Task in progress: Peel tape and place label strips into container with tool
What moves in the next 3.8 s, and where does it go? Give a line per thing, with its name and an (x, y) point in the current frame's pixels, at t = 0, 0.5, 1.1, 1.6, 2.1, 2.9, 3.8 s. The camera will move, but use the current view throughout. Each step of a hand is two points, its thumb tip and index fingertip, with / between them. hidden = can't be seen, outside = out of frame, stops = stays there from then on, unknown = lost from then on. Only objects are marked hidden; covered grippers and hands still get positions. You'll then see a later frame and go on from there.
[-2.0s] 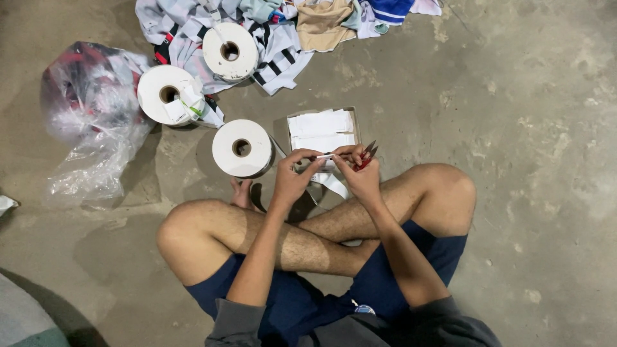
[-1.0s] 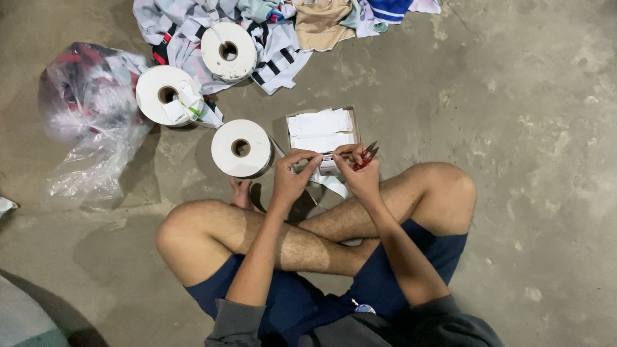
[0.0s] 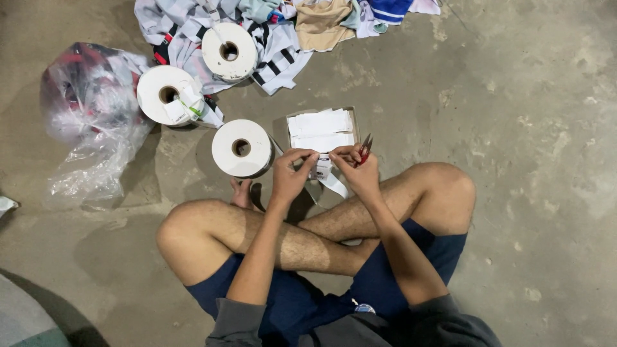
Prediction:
red-handled thread snips: (364, 151) (364, 153) (361, 154) (365, 150) (347, 151) (336, 158) (337, 157)
white printed label strip: (324, 171) (324, 169) (325, 171) (325, 168) (310, 168) (313, 166) (316, 167)
left hand: (316, 155)/(317, 153) (318, 155)/(319, 153) (323, 159)/(322, 157) (326, 158)/(326, 156) (302, 147)/(305, 147) (305, 147)/(309, 149) (312, 151)/(316, 150)
right hand: (330, 155)/(357, 163) (329, 155)/(357, 164) (328, 157)/(354, 164) (329, 154)/(354, 162) (345, 148)/(341, 155) (331, 161)/(332, 148) (331, 161)/(335, 148)

